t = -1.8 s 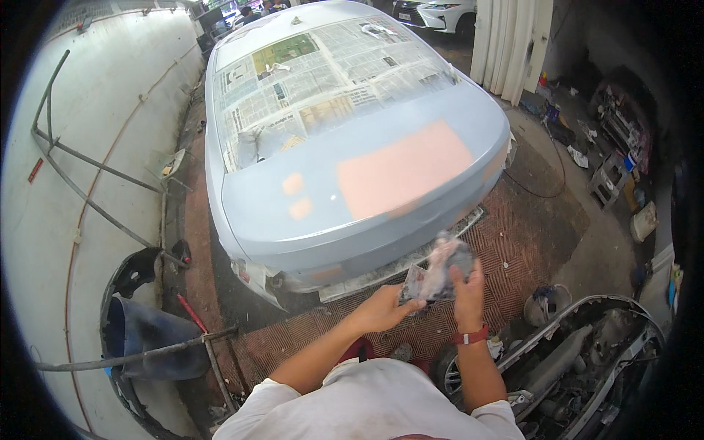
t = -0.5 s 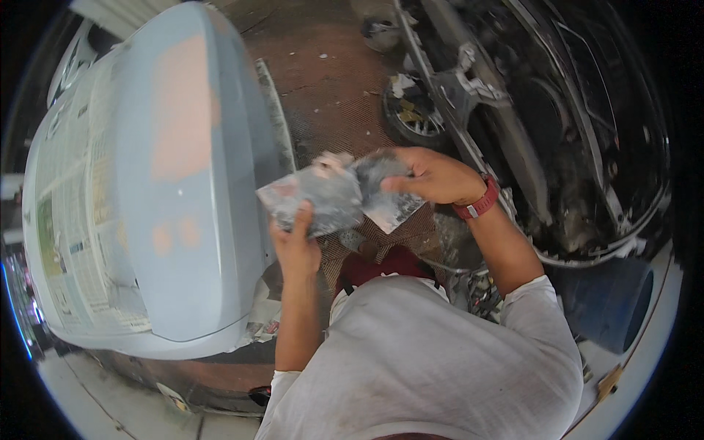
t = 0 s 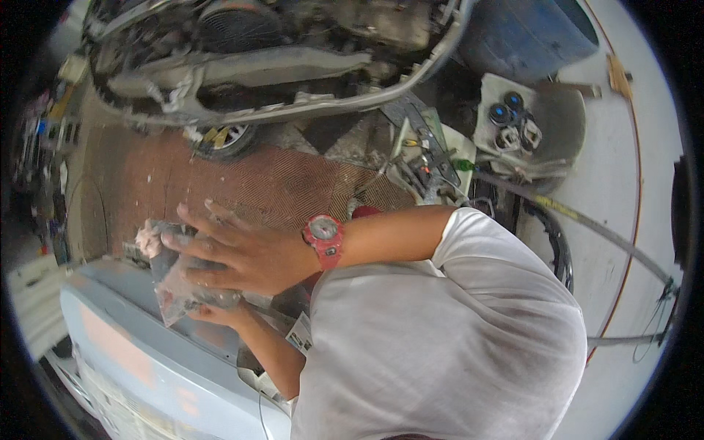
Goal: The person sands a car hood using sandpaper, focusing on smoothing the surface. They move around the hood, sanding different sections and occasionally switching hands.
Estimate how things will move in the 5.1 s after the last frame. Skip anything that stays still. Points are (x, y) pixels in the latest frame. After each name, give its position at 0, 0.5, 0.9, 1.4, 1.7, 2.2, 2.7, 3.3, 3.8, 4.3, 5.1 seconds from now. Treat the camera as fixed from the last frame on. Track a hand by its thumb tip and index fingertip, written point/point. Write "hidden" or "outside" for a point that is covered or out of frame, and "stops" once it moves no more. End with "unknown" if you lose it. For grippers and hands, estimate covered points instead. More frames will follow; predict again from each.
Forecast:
rectangular metal putty spreader: (172, 249) (300, 191) (345, 157) (329, 148) (336, 139) (333, 156) (295, 168) (213, 215) (144, 242) (90, 172) (64, 176)
rectangular metal putty spreader: (189, 288) (391, 140) (600, 212) (610, 311) (506, 230) (476, 259) (356, 126) (199, 165) (162, 236) (91, 140) (66, 161)
left hand: (199, 284)/(184, 284) (300, 193)/(296, 182) (341, 169)/(331, 157) (329, 158)/(316, 150) (345, 151)/(317, 148) (334, 172)/(319, 156) (292, 186)/(281, 172) (228, 225)/(230, 214) (149, 245)/(143, 247) (93, 170)/(94, 169) (60, 178)/(70, 176)
right hand: (226, 286)/(191, 277) (385, 166)/(397, 127) (591, 211)/(612, 208) (601, 281)/(615, 290) (495, 238)/(509, 223) (476, 262)/(485, 259) (366, 117)/(364, 103) (195, 165)/(190, 150) (147, 234)/(142, 236) (88, 136)/(91, 138) (61, 157)/(64, 158)

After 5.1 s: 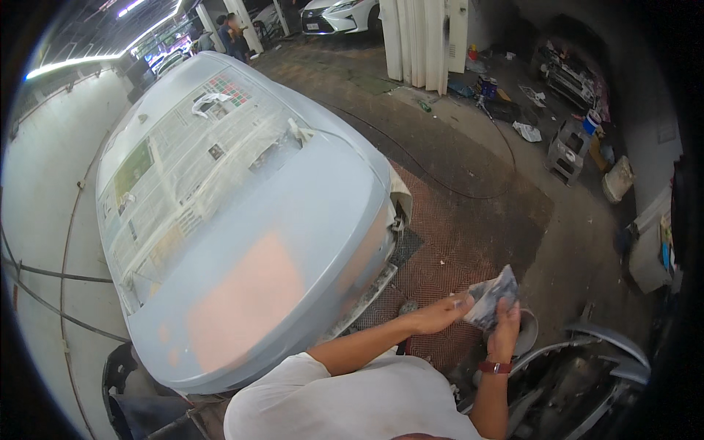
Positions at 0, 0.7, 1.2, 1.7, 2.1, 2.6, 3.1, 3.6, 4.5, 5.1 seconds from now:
rectangular metal putty spreader: (473, 297) (478, 202) (496, 196) (510, 183) (531, 196) (535, 168) (530, 178) (528, 177) (529, 200) (531, 172)
rectangular metal putty spreader: (494, 298) (512, 192) (517, 180) (532, 190) (534, 182) (539, 188) (543, 169) (542, 168) (542, 181) (546, 188)
left hand: (470, 303)/(470, 297) (480, 209)/(477, 210) (502, 204)/(495, 203) (518, 194)/(512, 192) (523, 184)/(520, 189) (538, 171)/(524, 159) (537, 188)/(533, 186) (546, 184)/(535, 184) (538, 196)/(531, 198) (536, 179)/(528, 172)
right hand: (503, 298)/(504, 287) (517, 192)/(515, 190) (523, 179)/(524, 176) (544, 193)/(539, 183) (544, 184)/(538, 182) (545, 180)/(543, 180) (545, 167)/(544, 163) (544, 164)/(543, 154) (542, 176)/(540, 167) (548, 182)/(545, 184)

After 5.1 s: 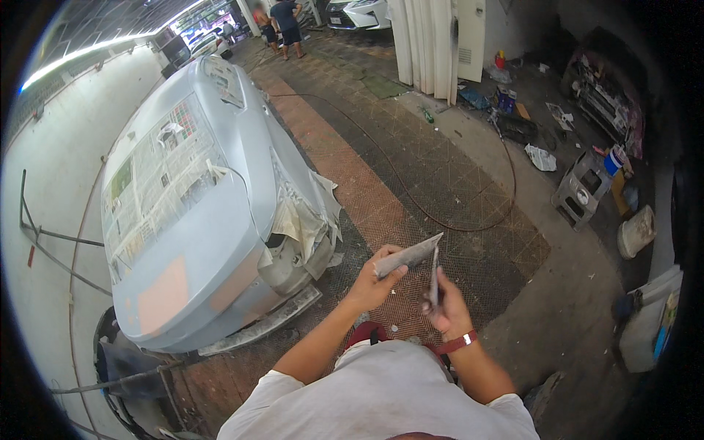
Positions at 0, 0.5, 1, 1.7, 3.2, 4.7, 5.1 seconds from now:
rectangular metal putty spreader: (407, 256) (412, 259) (405, 262) (411, 267) (410, 258) (419, 267) (412, 261)
rectangular metal putty spreader: (435, 279) (456, 245) (440, 258) (444, 257) (445, 275) (459, 267) (443, 258)
left hand: (406, 269)/(407, 254) (415, 277)/(413, 269) (406, 266)/(414, 260) (420, 281)/(422, 275) (406, 271)/(407, 254) (413, 279)/(413, 269) (424, 277)/(419, 274)
right hand: (444, 271)/(435, 273) (460, 241)/(467, 235) (438, 254)/(444, 244) (451, 253)/(459, 245) (452, 268)/(442, 278) (469, 258)/(461, 261) (446, 254)/(454, 245)

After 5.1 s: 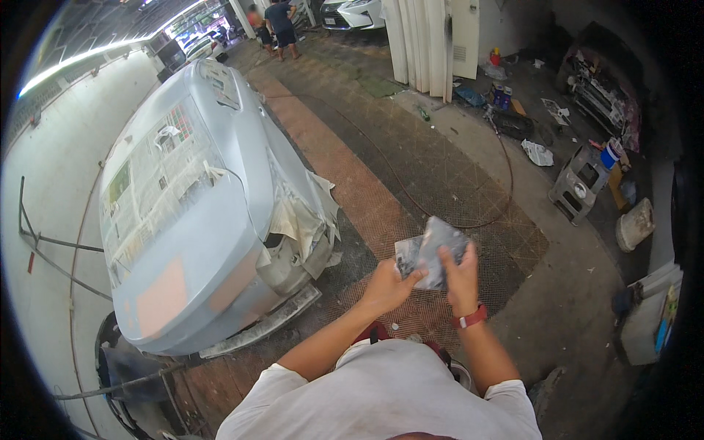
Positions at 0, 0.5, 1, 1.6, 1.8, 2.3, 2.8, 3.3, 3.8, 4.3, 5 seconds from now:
rectangular metal putty spreader: (409, 256) (404, 279) (405, 260) (404, 237) (404, 248) (412, 261) (399, 261) (402, 256) (406, 285) (396, 248) (394, 254)
rectangular metal putty spreader: (440, 253) (465, 239) (419, 240) (417, 260) (438, 264) (456, 238) (428, 260) (441, 245) (418, 269) (439, 263) (428, 254)
left hand: (422, 272)/(417, 270) (399, 280)/(399, 275) (404, 268)/(406, 264) (400, 261)/(402, 253) (405, 259)/(393, 235) (416, 279)/(418, 271) (417, 279)/(417, 269) (412, 271)/(411, 261) (418, 295)/(423, 286) (395, 262)/(391, 243) (413, 271)/(411, 261)
right hand: (443, 249)/(451, 239) (464, 237)/(470, 232) (431, 263)/(422, 243) (430, 265)/(425, 263) (452, 254)/(457, 249) (450, 241)/(464, 230) (424, 255)/(441, 239) (449, 237)/(463, 226) (418, 270)/(432, 243) (445, 256)/(429, 256) (428, 247)/(441, 237)

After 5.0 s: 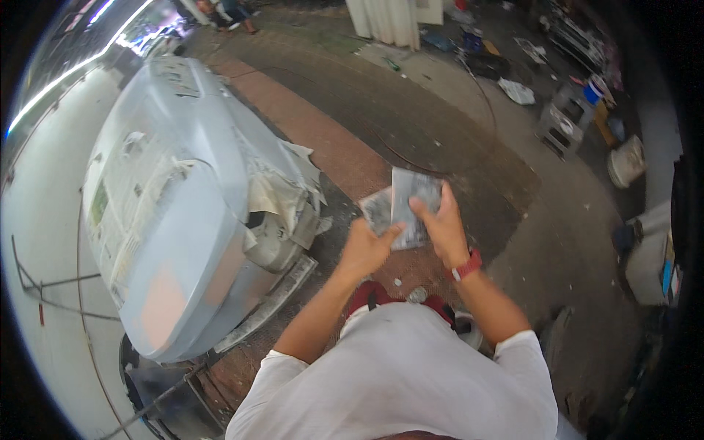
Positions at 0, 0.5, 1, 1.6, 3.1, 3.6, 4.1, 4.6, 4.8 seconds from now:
rectangular metal putty spreader: (377, 211) (381, 217) (401, 210) (395, 212) (284, 293) (264, 329) (295, 396) (295, 386) (299, 386)
rectangular metal putty spreader: (415, 206) (419, 208) (445, 211) (426, 201) (317, 263) (289, 268) (264, 241) (261, 257) (263, 252)
left hand: (401, 228)/(397, 216) (377, 215)/(398, 208) (398, 222)/(394, 202) (423, 226)/(415, 218) (279, 300)/(282, 289) (259, 331)/(259, 329) (296, 398)/(293, 396) (296, 388)/(290, 388) (299, 390)/(294, 388)
right hand: (413, 199)/(426, 186) (416, 203)/(423, 185) (452, 204)/(441, 214) (425, 196)/(434, 180) (330, 271)/(327, 273) (287, 264)/(294, 252) (263, 233)/(266, 229) (259, 246)/(261, 230) (258, 247)/(263, 231)

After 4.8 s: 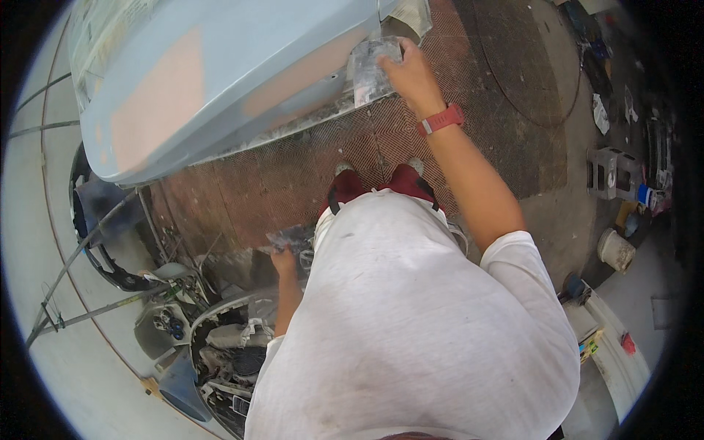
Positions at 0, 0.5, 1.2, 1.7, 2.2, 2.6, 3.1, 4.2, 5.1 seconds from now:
rectangular metal putty spreader: (288, 239) (281, 242) (270, 242) (293, 187) (397, 138) (325, 168) (236, 207) (232, 171) (184, 240)
rectangular metal putty spreader: (375, 69) (370, 81) (358, 108) (386, 145) (395, 157) (488, 188) (457, 210) (399, 292) (350, 184)
gray trunk lid with pink filler patches: (223, 69) (223, 69) (223, 69) (223, 69) (223, 69) (223, 69) (223, 69) (209, 104) (174, 126)
left hand: (288, 244)/(280, 239) (286, 245)/(280, 241) (273, 244)/(266, 241) (282, 195)/(282, 181) (389, 157)/(383, 144) (310, 180)/(310, 168) (216, 207)/(229, 200) (219, 160)/(228, 151) (174, 206)/(188, 189)
right hand: (378, 60)/(388, 43) (371, 76)/(381, 54) (359, 104)/(367, 85) (393, 139)/(395, 127) (430, 169)/(415, 148) (487, 189)/(489, 180) (456, 203)/(467, 200) (397, 292)/(413, 293) (359, 189)/(368, 176)

